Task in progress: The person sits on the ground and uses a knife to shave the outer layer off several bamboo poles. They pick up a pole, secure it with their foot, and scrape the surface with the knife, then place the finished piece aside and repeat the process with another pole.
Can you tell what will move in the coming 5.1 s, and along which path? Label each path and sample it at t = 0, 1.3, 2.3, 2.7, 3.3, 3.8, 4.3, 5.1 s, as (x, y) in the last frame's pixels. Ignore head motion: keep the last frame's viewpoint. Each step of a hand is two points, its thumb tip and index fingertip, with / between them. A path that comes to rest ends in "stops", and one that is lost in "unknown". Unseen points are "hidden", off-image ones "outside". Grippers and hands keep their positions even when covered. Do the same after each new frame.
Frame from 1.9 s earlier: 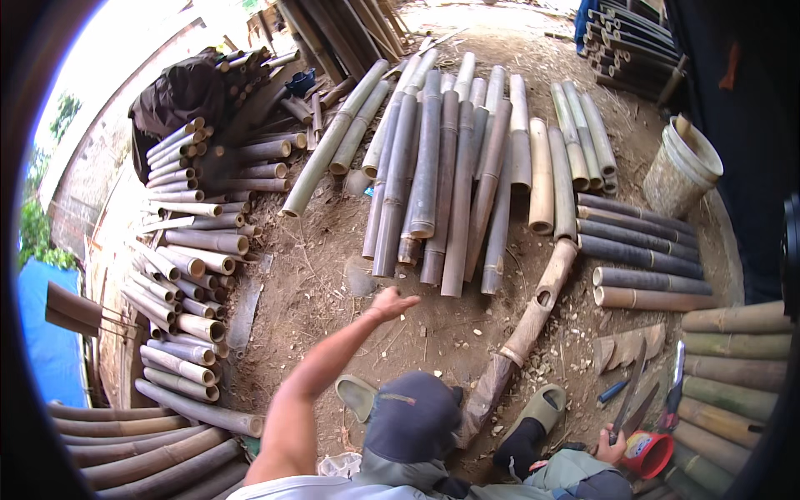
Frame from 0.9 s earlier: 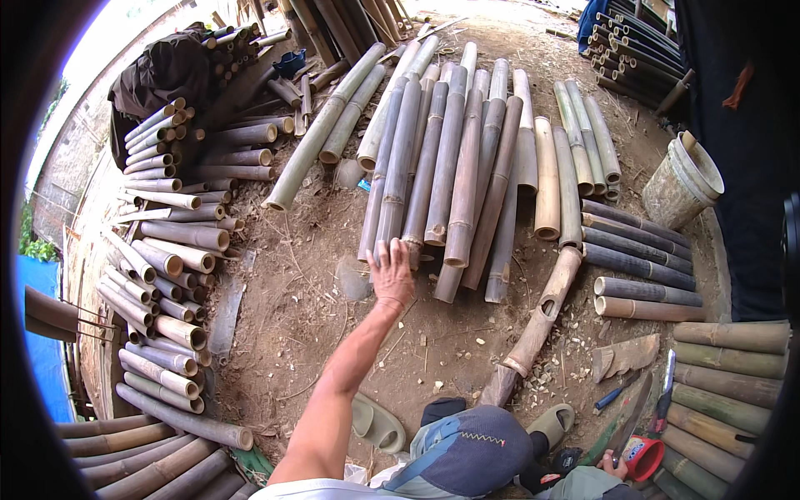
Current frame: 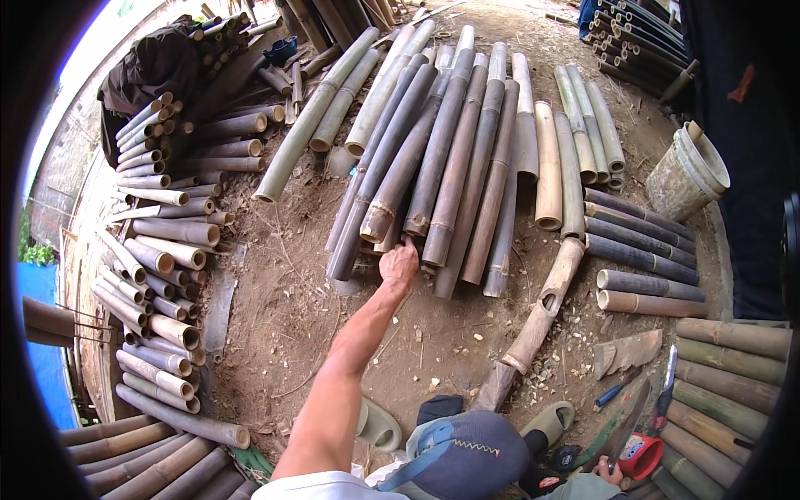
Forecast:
grey bamboo pole: (410, 242) (382, 325) (350, 364) (369, 370) (372, 367) (379, 372) (388, 373) (388, 375)
long-bladed knife: (628, 427) (641, 400) (563, 364) (563, 364) (572, 388) (504, 409) (490, 389) (503, 423)
wooden support block: (495, 387) (495, 387) (480, 402) stops
left hand: (407, 249)/(401, 243) (381, 381)/(349, 353) (335, 377)/(344, 349) (347, 375)/(364, 353) (395, 391)/(414, 369) (406, 402)/(419, 376) (410, 398)/(421, 381) (412, 392)/(420, 382)
right hand: (602, 461)/(601, 459) (636, 434)/(643, 423) (458, 419)/(502, 399) (483, 422)/(512, 398) (557, 411)/(561, 407) (509, 442)/(519, 432) (499, 434)/(511, 423) (499, 431)/(509, 419)

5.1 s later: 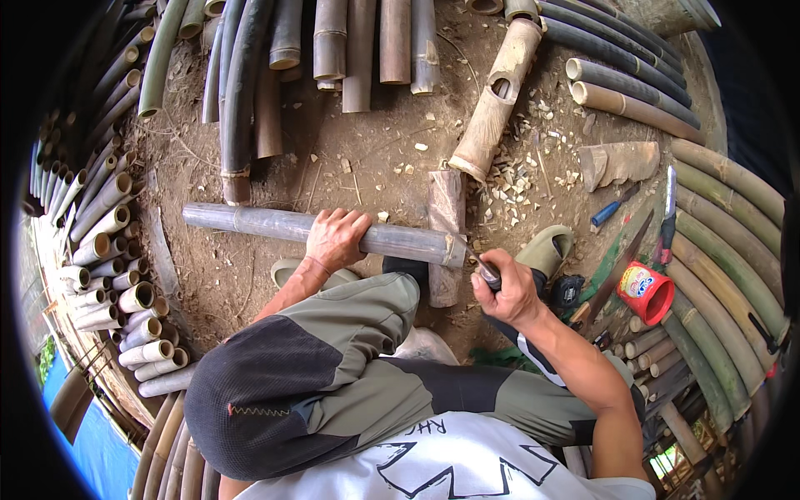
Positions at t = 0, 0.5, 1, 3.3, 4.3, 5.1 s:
long-bladed knife: (475, 259) (459, 227) (440, 211) (456, 223) (460, 229) (452, 215)
left hand: (361, 240)/(365, 225) (360, 236)/(364, 216) (358, 243)/(365, 222) (354, 240)/(359, 218) (337, 237)/(349, 211) (342, 232)/(347, 213)

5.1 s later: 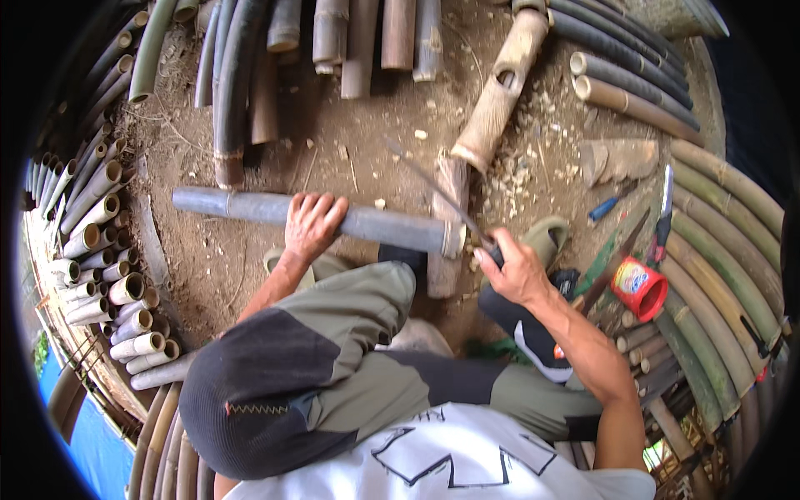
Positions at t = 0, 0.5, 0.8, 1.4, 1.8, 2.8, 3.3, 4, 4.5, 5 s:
grey bamboo pole: (319, 216) (317, 220) (317, 218) (318, 215) (318, 221) (322, 210) (320, 216) (321, 218) (318, 217) (347, 224)
long-bladed knife: (452, 206) (460, 213) (451, 203) (465, 215) (462, 221) (470, 223) (453, 207) (451, 226) (468, 216) (497, 266)
left hand: (337, 220)/(342, 201) (331, 232)/(341, 200) (334, 228)/(337, 209) (332, 221)/(339, 204) (337, 231)/(344, 202) (329, 218)/(337, 194) (327, 214)/(332, 197) (333, 227)/(334, 209) (328, 235)/(338, 192) (339, 248)/(341, 208)
right hand: (481, 252)/(492, 235) (478, 261)/(489, 244) (478, 267)/(491, 249) (484, 257)/(495, 245) (489, 257)/(501, 246) (488, 262)/(499, 250) (481, 262)/(491, 243) (486, 262)/(497, 248) (491, 261)/(503, 249) (461, 284)/(464, 284)

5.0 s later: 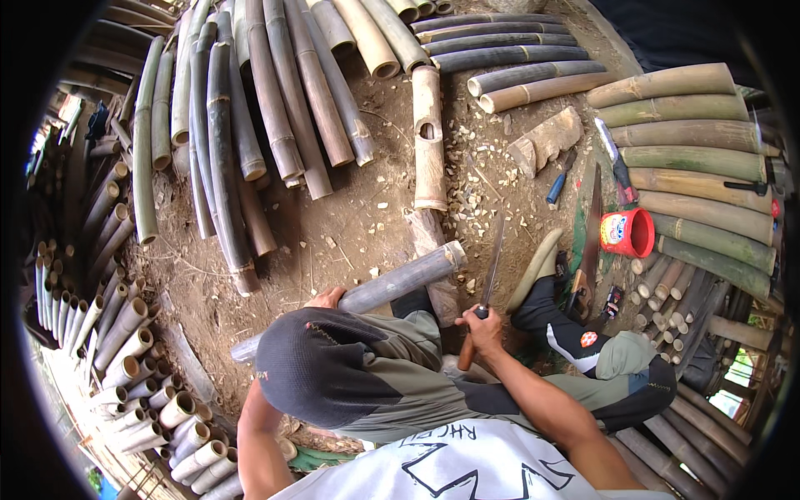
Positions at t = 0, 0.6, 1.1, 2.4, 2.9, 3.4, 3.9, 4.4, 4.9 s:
grey bamboo pole: (356, 300) (433, 235) (414, 253) (421, 244) (423, 244) (423, 247) (417, 249) (419, 247) (423, 243)
long-bladed knife: (489, 281) (511, 191) (423, 243) (461, 193) (446, 232) (500, 173) (434, 251) (497, 179) (436, 229)
left hand: (357, 321)/(347, 290) (401, 294)/(381, 269) (390, 312)/(367, 293) (397, 302)/(385, 286) (396, 308)/(375, 275) (393, 309)/(374, 285) (388, 309)/(376, 284) (387, 314)/(366, 280) (391, 308)/(373, 279)
right hand: (466, 309)/(470, 309) (486, 204)/(496, 207) (439, 259)/(463, 252) (462, 224)/(482, 236) (473, 232)/(497, 237) (486, 203)/(501, 221) (464, 242)/(487, 246) (487, 210)/(501, 228) (467, 234)/(491, 241)

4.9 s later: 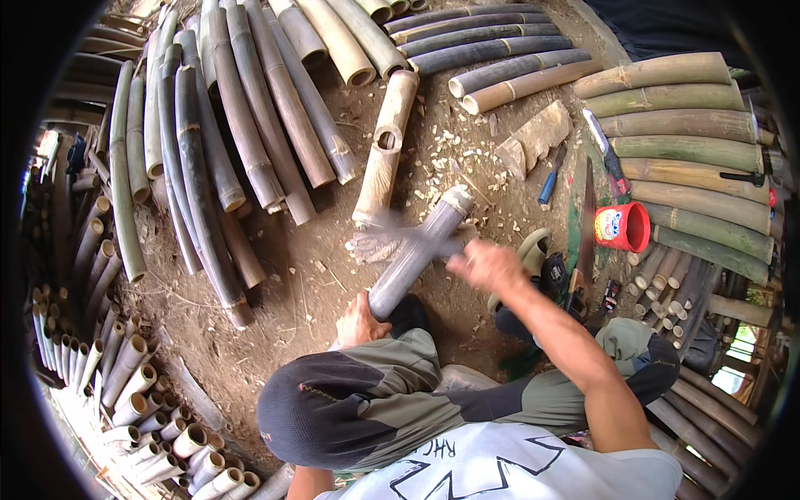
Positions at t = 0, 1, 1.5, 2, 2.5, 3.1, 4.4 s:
long-bladed knife: (428, 242) (434, 257) (460, 204) (427, 260) (532, 169) (476, 224) (437, 242)
right hand: (460, 247)/(485, 250) (465, 261)/(490, 258) (466, 239)/(488, 250) (460, 256)/(487, 259) (517, 198)/(533, 213) (478, 240)/(503, 238) (470, 242)/(495, 246)

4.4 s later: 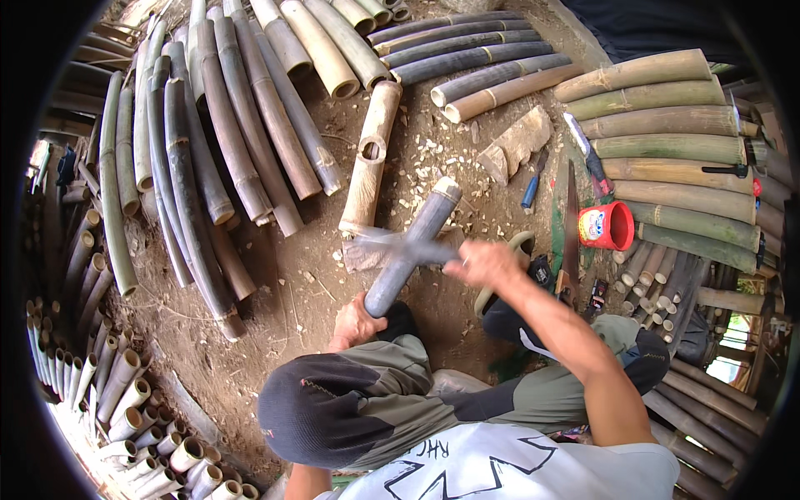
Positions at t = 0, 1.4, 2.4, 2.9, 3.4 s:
long-bladed knife: (422, 249) (426, 234) (436, 220) (455, 229) (477, 203)
right hand: (455, 248)/(480, 251) (461, 242)/(484, 248) (462, 245)/(484, 248) (467, 240)/(487, 246) (481, 217)/(493, 236)

